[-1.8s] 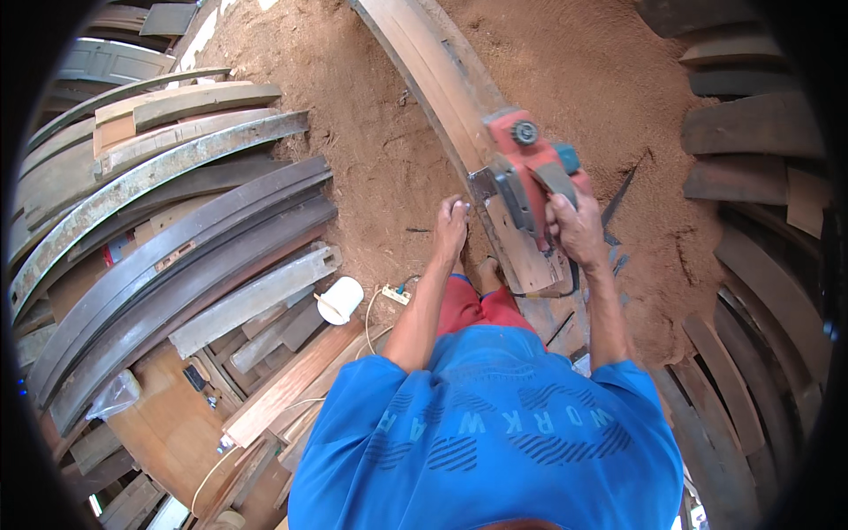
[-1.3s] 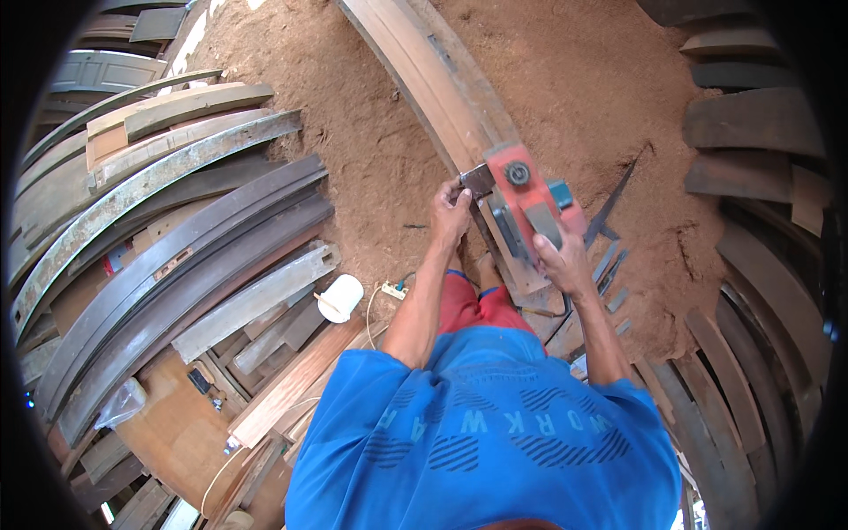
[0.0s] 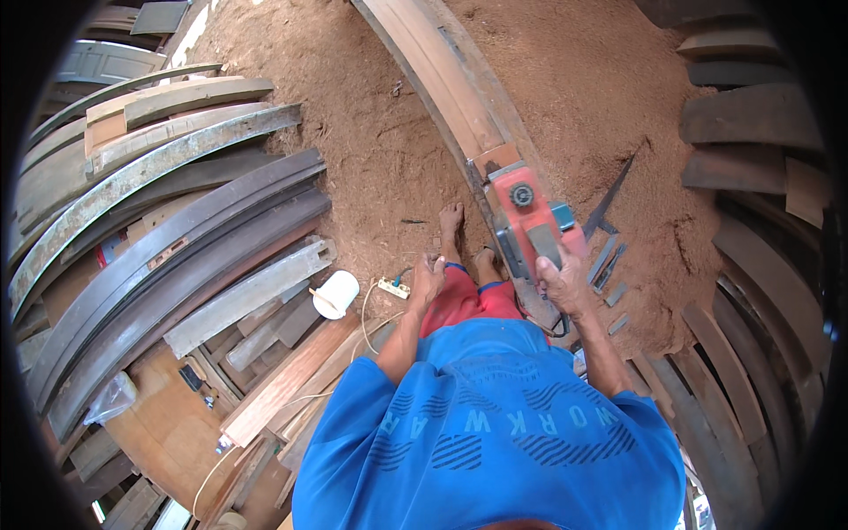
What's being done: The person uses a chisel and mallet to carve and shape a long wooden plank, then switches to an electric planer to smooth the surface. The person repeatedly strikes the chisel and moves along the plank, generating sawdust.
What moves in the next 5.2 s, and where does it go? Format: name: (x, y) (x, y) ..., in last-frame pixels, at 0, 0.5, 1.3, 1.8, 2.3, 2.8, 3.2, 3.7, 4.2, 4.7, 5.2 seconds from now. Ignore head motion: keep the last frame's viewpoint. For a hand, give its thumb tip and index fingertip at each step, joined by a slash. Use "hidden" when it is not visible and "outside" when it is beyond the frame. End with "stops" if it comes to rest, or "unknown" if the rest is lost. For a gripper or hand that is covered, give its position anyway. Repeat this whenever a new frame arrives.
red electric planer: (533, 231) (473, 161) (538, 181) (524, 211) (519, 171) (513, 139) (529, 194) (533, 197) (534, 141) (575, 189) (522, 208)
left hand: (442, 258)/(435, 255) (434, 253)/(432, 254) (445, 236)/(442, 234) (451, 218)/(450, 214) (454, 173)/(464, 169) (454, 170)/(469, 167) (451, 172)/(471, 171) (423, 211)/(426, 210) (462, 190)/(448, 186) (484, 161)/(455, 152) (429, 186)/(432, 187)
right hand: (538, 258)/(538, 251) (476, 184)/(485, 179) (558, 198)/(549, 211) (530, 234)/(533, 218) (526, 192)/(529, 188) (516, 157)/(517, 162) (533, 211)/(530, 203) (540, 215)/(538, 209) (556, 154)/(546, 163) (590, 203)/(574, 205) (528, 231)/(531, 204)

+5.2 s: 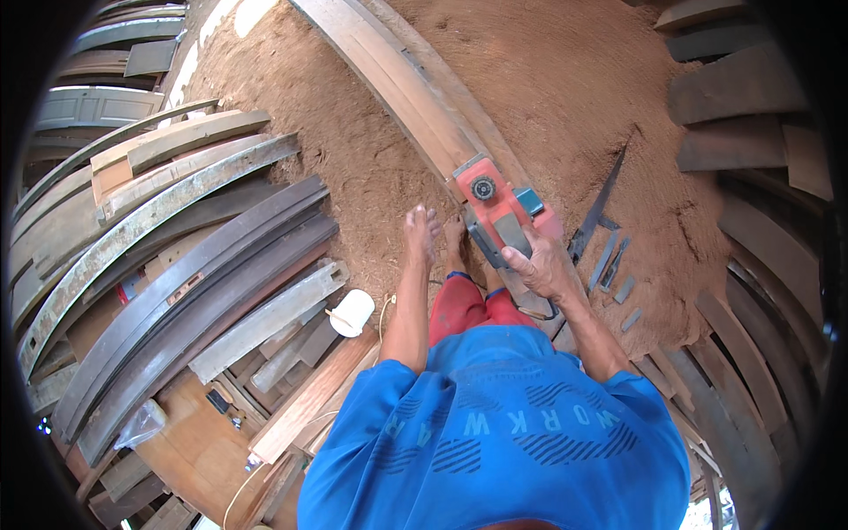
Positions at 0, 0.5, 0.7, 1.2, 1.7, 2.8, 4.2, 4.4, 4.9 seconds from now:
red electric planer: (501, 223) (488, 207) (482, 207) (509, 211) (483, 158) (465, 188) (484, 185) (465, 179) (437, 174)
left hand: (420, 205)/(424, 205) (434, 235)/(433, 231) (434, 244)/(434, 242) (435, 199)/(436, 195) (439, 215)/(439, 211) (427, 235)/(429, 234) (422, 145)/(430, 144) (396, 178)/(403, 175) (403, 238)/(407, 238)
right hand: (507, 246)/(513, 216) (491, 227)/(496, 218) (483, 231)/(490, 216) (514, 233)/(518, 225) (487, 178)/(493, 176) (469, 208)/(480, 198) (490, 207)/(497, 206) (470, 204)/(478, 193) (439, 199)/(456, 187)

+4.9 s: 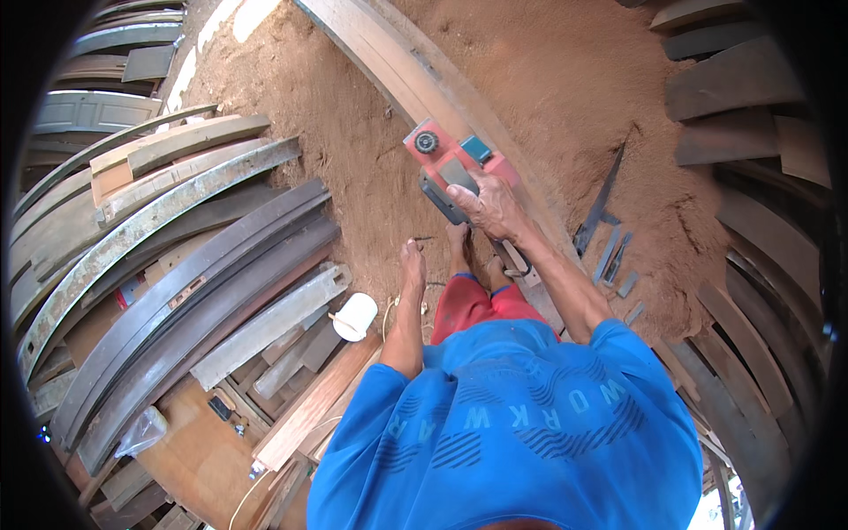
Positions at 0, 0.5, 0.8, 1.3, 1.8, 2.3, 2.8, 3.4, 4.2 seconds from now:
red electric planer: (450, 171) (488, 217) (458, 168) (577, 209) (531, 214) (477, 162) (479, 199) (590, 242) (580, 387)
left hand: (410, 239)/(413, 239) (424, 253)/(427, 259) (419, 224)/(420, 225) (475, 158)/(440, 142) (456, 162)/(437, 147) (441, 246)/(431, 238) (445, 265)/(436, 260) (476, 190)/(462, 154) (472, 183)/(471, 150)
right hand: (454, 194)/(468, 184) (489, 244)/(499, 234) (466, 190)/(471, 183) (584, 224)/(576, 232) (539, 240)/(536, 234) (481, 181)/(488, 180) (479, 223)/(488, 213) (598, 253)/(582, 258) (598, 416)/(586, 393)

